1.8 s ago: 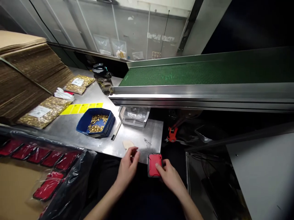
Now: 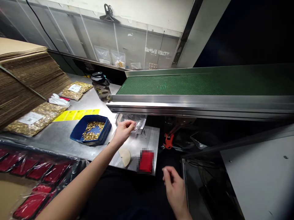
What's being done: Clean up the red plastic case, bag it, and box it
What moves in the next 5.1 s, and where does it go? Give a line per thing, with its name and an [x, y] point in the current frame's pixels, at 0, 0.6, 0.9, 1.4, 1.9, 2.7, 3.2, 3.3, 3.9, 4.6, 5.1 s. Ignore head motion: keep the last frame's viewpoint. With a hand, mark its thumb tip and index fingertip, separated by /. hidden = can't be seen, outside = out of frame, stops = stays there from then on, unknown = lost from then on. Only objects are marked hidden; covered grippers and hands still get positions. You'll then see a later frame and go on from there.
red plastic case with black trim: [147, 161] [147, 161] [147, 161] [147, 161] [166, 157] [158, 172] [156, 168] [158, 165] [149, 170] [149, 170] [152, 167]
small clear plastic bag: [133, 125] [145, 158] [135, 159] [130, 174] [137, 167] [153, 162] [155, 165] [157, 163] [148, 169] [149, 171] [151, 165]
left hand: [137, 123]/[136, 127] [144, 152]/[136, 154] [127, 159]/[127, 162] [128, 169]/[123, 168] [133, 155]/[128, 165] [148, 165]/[151, 165] [154, 179]/[159, 178] [157, 183]/[161, 185] [149, 156]/[148, 160] [139, 169]/[143, 165] [154, 163]/[155, 162]
right hand: [164, 170]/[161, 173] [153, 153]/[156, 162] [139, 150]/[139, 157] [144, 179]/[141, 180] [166, 166]/[167, 165] [158, 180]/[157, 183] [160, 181]/[158, 178] [163, 180]/[159, 178] [150, 166]/[154, 159] [165, 167]/[159, 163] [151, 173]/[148, 161]

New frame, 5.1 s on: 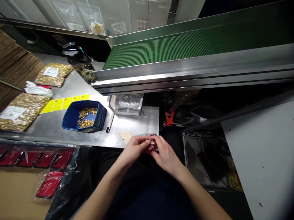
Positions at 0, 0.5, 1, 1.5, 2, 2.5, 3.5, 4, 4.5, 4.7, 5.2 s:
red plastic case with black trim: [152, 145] [150, 153] [143, 173] [142, 178] [141, 172] [147, 172] [143, 183] [137, 190] [139, 170] [137, 188] outside
small clear plastic bag: [151, 144] [149, 151] [143, 173] [141, 178] [142, 172] [146, 176] [142, 187] [136, 192] [140, 168] [138, 188] outside
left hand: [153, 141]/[155, 140] [147, 153]/[148, 137] [143, 159]/[149, 157] [134, 156]/[147, 160] [138, 179]/[139, 163] [143, 158]/[156, 170] [143, 160]/[153, 178] [142, 170]/[155, 184] [130, 163]/[136, 163] [130, 183]/[136, 164] outside/[121, 219]
right hand: [152, 151]/[148, 140] [157, 142]/[157, 145] [158, 159]/[153, 160] [152, 170]/[152, 172] [154, 165]/[150, 164] [157, 159]/[155, 164] [152, 171]/[149, 172] [166, 194]/[141, 196] [147, 179]/[146, 173] [141, 179]/[141, 165] [123, 214]/[119, 192]

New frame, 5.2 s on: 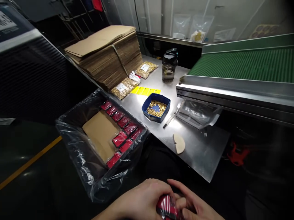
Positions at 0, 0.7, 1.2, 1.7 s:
red plastic case with black trim: [168, 208] [118, 155] [110, 131] hidden
small clear plastic bag: [168, 208] [118, 155] [110, 131] hidden
left hand: outside/[172, 210] [114, 166]/[114, 157] [114, 131]/[115, 127] unknown
right hand: [185, 212]/[167, 182] [182, 173]/[172, 173] [184, 177]/[177, 178] [185, 175]/[179, 177]

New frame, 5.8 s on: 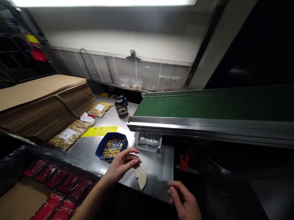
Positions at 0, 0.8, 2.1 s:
left hand: [138, 160]/[138, 153] [178, 187]/[175, 193] [177, 181]/[178, 180]
right hand: [170, 189]/[167, 187] [191, 184]/[187, 183] [187, 180]/[183, 183]

